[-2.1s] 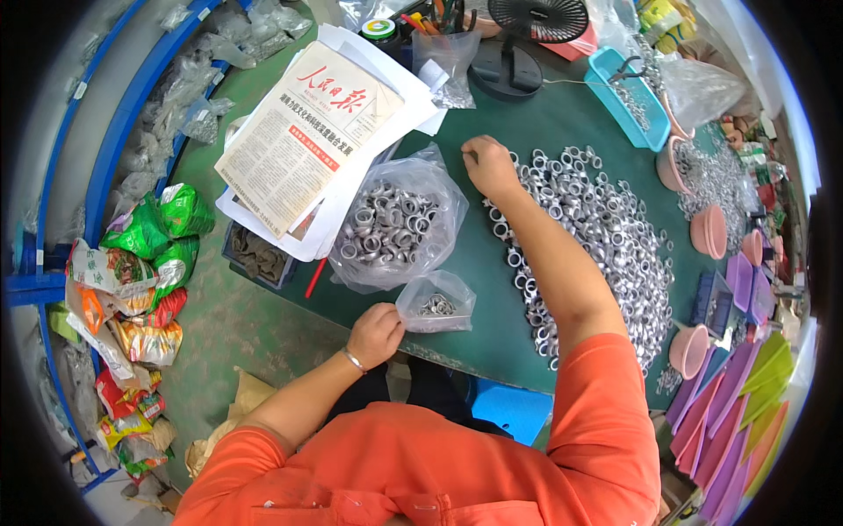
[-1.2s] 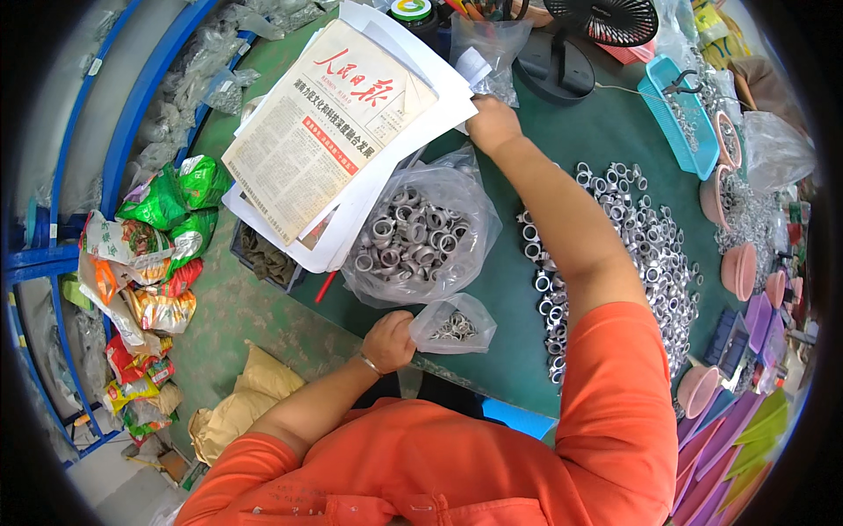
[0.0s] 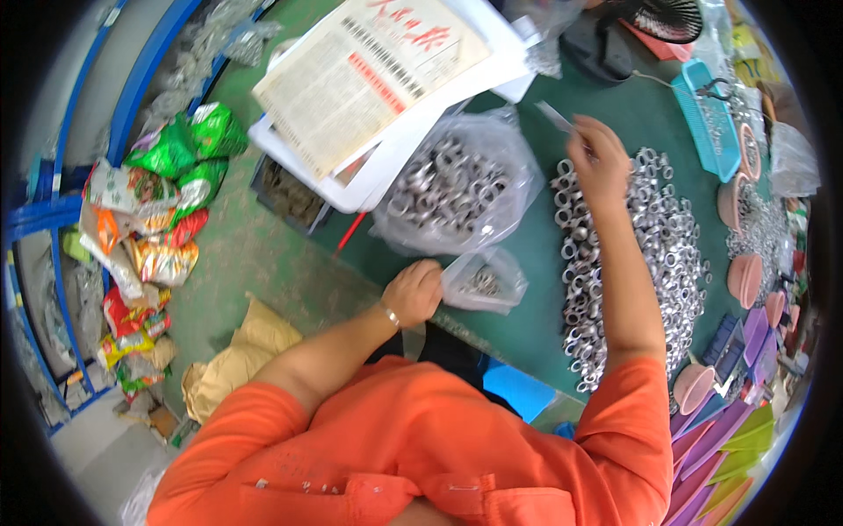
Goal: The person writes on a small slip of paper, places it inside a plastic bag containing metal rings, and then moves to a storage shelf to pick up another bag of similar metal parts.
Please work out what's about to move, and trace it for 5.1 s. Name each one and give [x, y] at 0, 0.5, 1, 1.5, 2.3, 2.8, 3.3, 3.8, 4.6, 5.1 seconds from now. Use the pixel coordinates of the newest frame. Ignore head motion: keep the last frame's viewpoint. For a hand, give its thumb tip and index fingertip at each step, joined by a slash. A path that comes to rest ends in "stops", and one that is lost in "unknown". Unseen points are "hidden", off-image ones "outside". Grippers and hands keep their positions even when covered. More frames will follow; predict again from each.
white paper slip with red writing: [555, 117] [534, 311] [538, 327] [536, 311] [535, 310] [535, 309] [541, 314] [538, 305] [540, 319] [528, 346]
red pencil: [352, 230] [359, 219] [460, 353] [557, 357] [551, 358] [553, 360] [565, 368] [555, 203] [525, 146] [501, 108]
left hand: [439, 285]/[441, 272] [360, 240]/[345, 221] [418, 381]/[417, 372] [486, 347]/[514, 322] unknown
right hand: [577, 136]/[579, 128] [513, 328]/[514, 323] [456, 343]/[463, 329] [542, 321]/[545, 324] [536, 317]/[540, 326] [537, 320]/[540, 330] [558, 324]/[566, 322] [566, 170]/[578, 145] [583, 163]/[585, 144] [540, 340]/[544, 325]

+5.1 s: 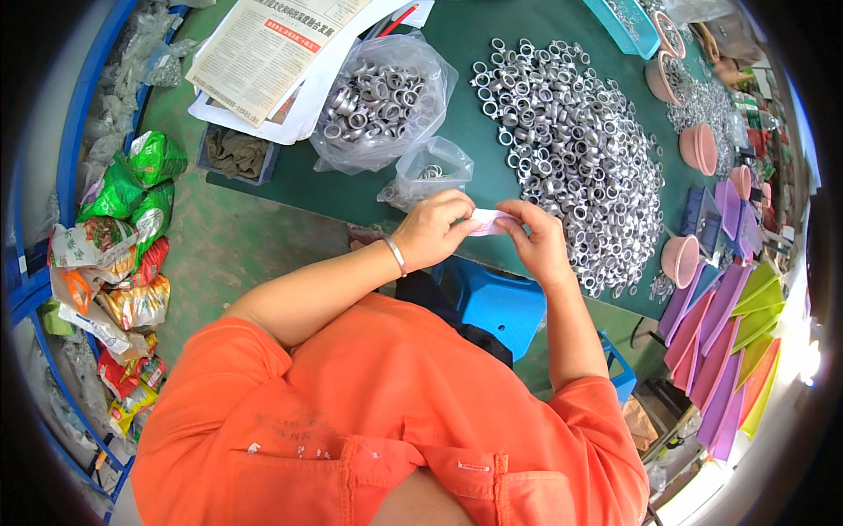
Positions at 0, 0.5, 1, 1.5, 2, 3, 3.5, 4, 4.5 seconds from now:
small clear bag of metal rings: [428, 175] [428, 175] [428, 175] [428, 175] [419, 187] [135, 345] [83, 376] [39, 307] [36, 244]
white paper slip with red writing: [490, 224] [477, 243] [534, 204] [540, 244] [426, 168] [157, 311] [87, 370] [45, 302] [46, 253]
blank white paper slip: hidden [486, 232] [440, 58] [429, 34] [419, 15] hidden hidden hidden hidden
left hand: [474, 223]/[469, 218] [476, 231]/[479, 221] [410, 67]/[421, 73] [449, 17]/[447, 11] [399, 190]/[406, 183] [138, 364]/[103, 381] [73, 364]/[59, 370] [53, 299]/[40, 280] [58, 242]/[61, 231]
right hand: [503, 223]/[502, 206] [499, 238]/[505, 231] [548, 206]/[550, 195] [553, 252]/[554, 247] [452, 179]/[443, 165] [142, 273]/[113, 280] [69, 338]/[61, 351] [36, 299]/[36, 290] unknown

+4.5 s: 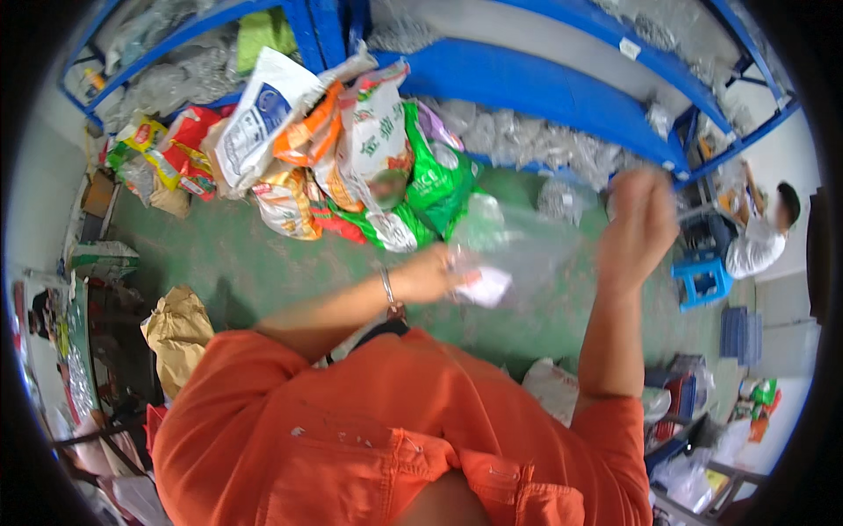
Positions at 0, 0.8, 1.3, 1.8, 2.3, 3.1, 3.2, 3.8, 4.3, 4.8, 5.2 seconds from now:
small clear bag of metal rings: [514, 252] [483, 108] [461, 56] [434, 37] [432, 31] [432, 31] [432, 31] hidden hidden hidden hidden
white paper slip with red writing: [485, 285] [484, 115] [456, 64] [436, 44] [435, 35] [435, 35] [435, 35] hidden hidden hidden hidden
left hand: [478, 274]/[486, 265] [383, 209]/[377, 209] [375, 365]/[374, 366] [394, 379]/[392, 381] [359, 330]/[358, 330] [314, 231]/[313, 233] [320, 228]/[318, 229] [455, 303]/[456, 301] [502, 376]/[499, 374] [504, 444]/[502, 441] [466, 467]/[465, 464]
right hand: [628, 174]/[615, 183] [492, 102]/[493, 103] [470, 52]/[470, 53] [450, 26]/[455, 20] outside unknown

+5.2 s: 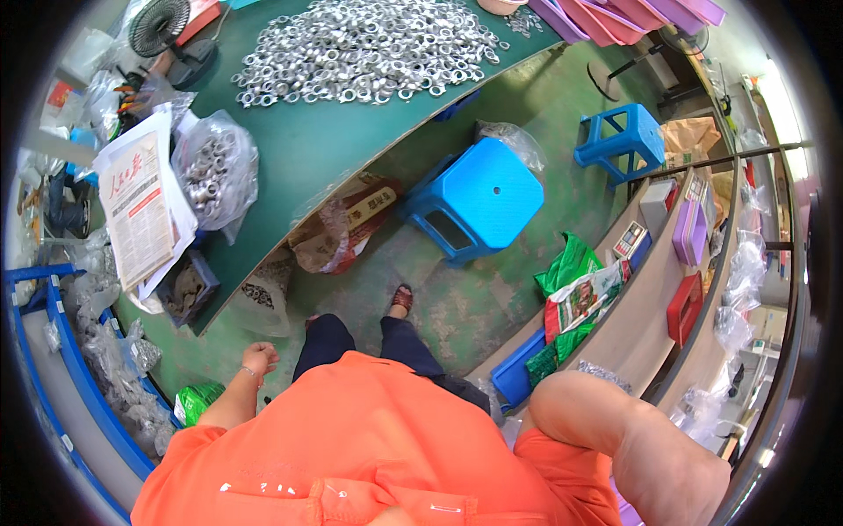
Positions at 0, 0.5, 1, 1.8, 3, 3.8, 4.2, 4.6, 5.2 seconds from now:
larger clear bag of thin metal rings: hidden [700, 401] [700, 401] [700, 401] [697, 406] [710, 370] [689, 306] [688, 263] [651, 205]
brown and red woven sack: [340, 226] [340, 226] [338, 219] [372, 177] [383, 197] [364, 184] stops
left hand: [270, 348]/[271, 347] [298, 277]/[299, 279] [309, 270]/[300, 273] [350, 128]/[339, 130] [379, 194]/[361, 178] [518, 224]/[513, 214] [632, 311]/[647, 279] [614, 269]/[635, 223] [569, 206]/[580, 170]
right hand: outside [697, 291]/[678, 314] [479, 278]/[484, 276] [482, 270]/[485, 267] [697, 363]/[702, 393] [706, 373]/[705, 362] [665, 328]/[675, 312] [689, 293]/[726, 280] [690, 247]/[705, 229]

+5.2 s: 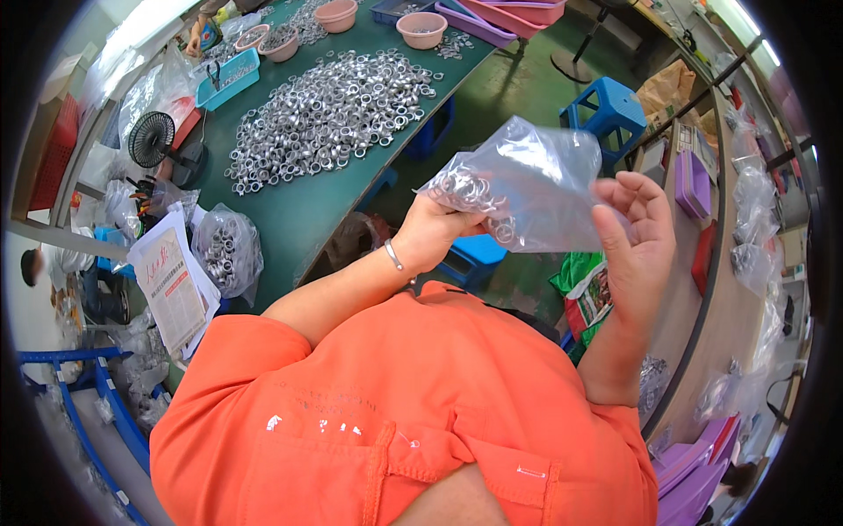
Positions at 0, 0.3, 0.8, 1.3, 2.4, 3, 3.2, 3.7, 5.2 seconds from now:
larger clear bag of thin metal rings: [518, 187] [517, 194] [535, 195] [401, 216] [292, 219] [270, 200] [269, 193] [260, 107] [258, 115]
thin silver ring: hidden hidden hidden hidden hidden hidden hidden [303, 222] [281, 202]
left hand: [482, 213]/[488, 177] [484, 218]/[491, 192] [490, 214]/[504, 191] [383, 245]/[381, 224] [290, 246]/[300, 247] [270, 224]/[280, 228] [258, 234]/[285, 221] [302, 229]/[308, 231] [284, 211]/[286, 202]
right hand: [595, 208]/[617, 181] [604, 196]/[631, 171] [636, 220]/[662, 185] [452, 220]/[449, 215] [334, 227]/[337, 224] [299, 187]/[285, 177] [282, 166]/[280, 161] [295, 105]/[294, 100] [310, 186]/[310, 191]

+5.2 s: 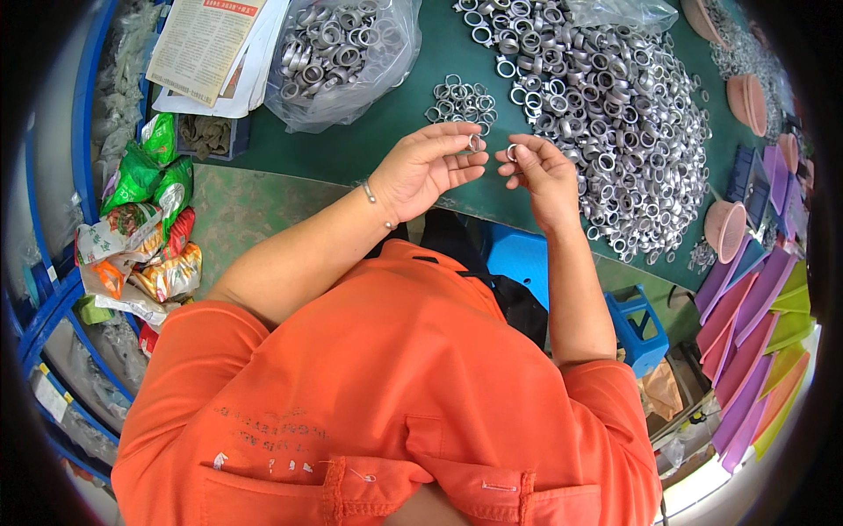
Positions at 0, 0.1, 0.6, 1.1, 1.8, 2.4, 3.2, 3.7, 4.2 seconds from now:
thin silver ring: [476, 142] [473, 143] [470, 146] [448, 174] [459, 161] [450, 173] stops
thin silver ring: [512, 153] [504, 159] [484, 175] stops
thin silver ring: hidden hidden hidden [477, 138] [490, 157] hidden hidden hidden hidden
left hand: [461, 141]/[478, 128] [458, 140]/[475, 129] [455, 141]/[471, 133] [445, 172]/[441, 163] [452, 154]/[454, 153] [445, 167]/[445, 163] [454, 143]/[453, 135] [441, 159]/[438, 151] [438, 133]/[438, 124]
right hand: [517, 148]/[508, 139] [506, 157]/[503, 149] [502, 154]/[502, 147] [483, 145]/[488, 139] [503, 156]/[494, 156] [487, 143]/[489, 136] [497, 160]/[495, 154] [492, 162]/[492, 159] [490, 134]/[498, 131]

